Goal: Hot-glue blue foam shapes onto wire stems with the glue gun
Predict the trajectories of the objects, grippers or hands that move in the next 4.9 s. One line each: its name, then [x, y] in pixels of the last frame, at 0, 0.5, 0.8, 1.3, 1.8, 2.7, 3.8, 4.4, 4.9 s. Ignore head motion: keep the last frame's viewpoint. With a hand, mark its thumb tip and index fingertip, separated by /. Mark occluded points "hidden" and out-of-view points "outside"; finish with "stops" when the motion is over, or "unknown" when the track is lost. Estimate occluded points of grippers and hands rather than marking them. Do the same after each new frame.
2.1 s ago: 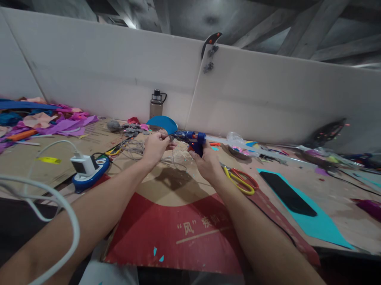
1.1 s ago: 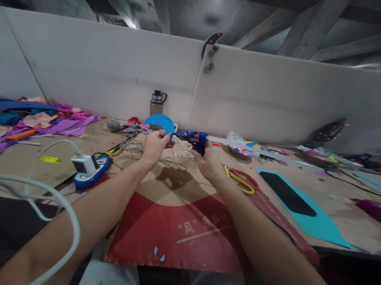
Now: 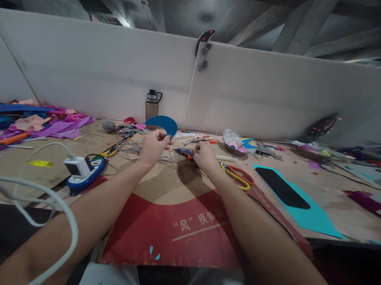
blue foam crescent on wire stem: [164, 123] [168, 124] [170, 125] [172, 125] [176, 127] [187, 130] [194, 131] stops
left hand: [172, 137]/[169, 137] [175, 140]/[172, 140] [177, 141]/[174, 142] [180, 141]/[177, 143] [185, 143]/[177, 141] [181, 145]/[182, 144] [184, 147]/[184, 147] [180, 144]/[178, 143] [184, 143]/[185, 142]
right hand: [191, 149]/[194, 151] [179, 144]/[182, 142] [184, 141]/[184, 145] [186, 141]/[187, 145] [186, 142]/[186, 145] [183, 143]/[182, 145] [187, 140]/[187, 145] [186, 141]/[188, 145] [187, 140]/[190, 146]

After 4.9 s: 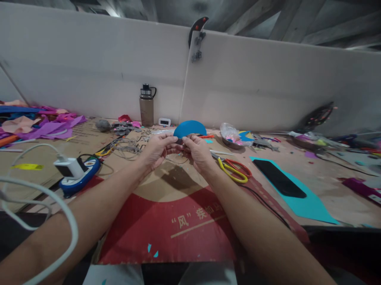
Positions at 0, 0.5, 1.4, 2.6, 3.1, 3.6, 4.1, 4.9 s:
blue foam crescent on wire stem: [190, 127] [193, 128] [197, 131] [190, 133] [190, 136] [191, 138] [196, 136] [199, 133]
left hand: [178, 139]/[179, 138] [178, 137]/[178, 140] [152, 135]/[149, 138] [177, 143]/[175, 147] [182, 148]/[181, 148] [180, 146]/[176, 152] [186, 153]/[186, 149] [182, 141]/[185, 143]
right hand: [182, 136]/[186, 142] [181, 138]/[182, 140] [190, 136]/[198, 142] [181, 141]/[185, 145] [181, 141]/[184, 146] [180, 141]/[188, 146] [187, 140]/[193, 145] [189, 138]/[195, 143]

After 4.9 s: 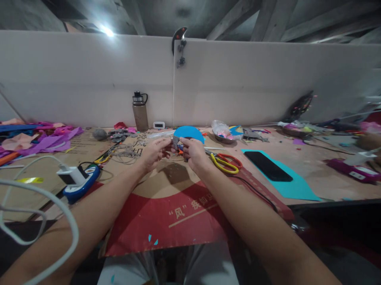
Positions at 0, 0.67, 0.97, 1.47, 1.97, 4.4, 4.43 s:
blue foam crescent on wire stem: [188, 132] [186, 133] [186, 134] [169, 131] [161, 129] [144, 123] [144, 124]
dark blue hot glue gun: [182, 152] [182, 152] hidden hidden hidden [178, 132] [178, 132]
left hand: [173, 141]/[177, 143] [171, 140]/[168, 144] [176, 148]/[171, 144] [172, 146]/[171, 144] [171, 144]/[168, 146] [153, 136]/[153, 136] [153, 136]/[153, 136]
right hand: [180, 138]/[185, 143] [176, 141]/[180, 143] [176, 141]/[178, 145] [173, 143]/[170, 143] [173, 144]/[168, 145] [174, 141]/[175, 140] [173, 142]/[174, 140]

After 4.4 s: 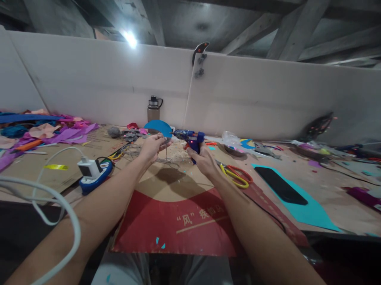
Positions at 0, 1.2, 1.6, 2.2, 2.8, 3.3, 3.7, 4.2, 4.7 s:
dark blue hot glue gun: [193, 138] [192, 141] [192, 141] [192, 140] [192, 140] [193, 140] [191, 140] [193, 140] [190, 150]
right hand: [187, 147]/[187, 145] [186, 149]/[185, 142] [187, 149]/[187, 142] [187, 149]/[188, 142] [187, 149]/[188, 142] [188, 149]/[189, 143] [187, 149]/[188, 144] [190, 149]/[191, 143] [188, 154]/[191, 156]

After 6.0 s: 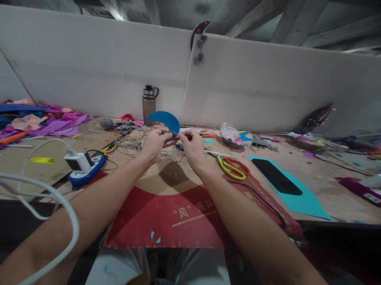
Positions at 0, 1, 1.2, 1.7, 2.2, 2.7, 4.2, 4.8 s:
blue foam crescent on wire stem: [166, 118] [167, 118] [168, 118] [183, 128] [185, 129] [185, 130] [171, 122] [169, 123]
dark blue hot glue gun: hidden hidden hidden hidden hidden hidden [188, 149] [202, 119]
left hand: [174, 134]/[172, 134] [174, 134]/[170, 134] [174, 134]/[172, 134] [178, 138]/[179, 138] [177, 136]/[176, 136] [173, 134]/[170, 134] [158, 127]/[155, 126] [157, 128]/[154, 129]
right hand: [180, 134]/[180, 136] [180, 135]/[180, 136] [180, 135]/[180, 137] [181, 135]/[179, 137] [180, 135]/[177, 136] [178, 138]/[173, 136] [188, 155]/[192, 156] [197, 134]/[199, 125]

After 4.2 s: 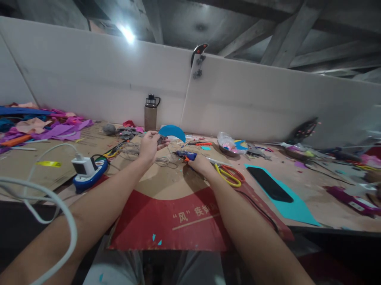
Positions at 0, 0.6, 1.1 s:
dark blue hot glue gun: [188, 156] [202, 129] [187, 137]
right hand: [188, 161]/[192, 163] [196, 142]/[198, 134] [184, 147]/[183, 136]

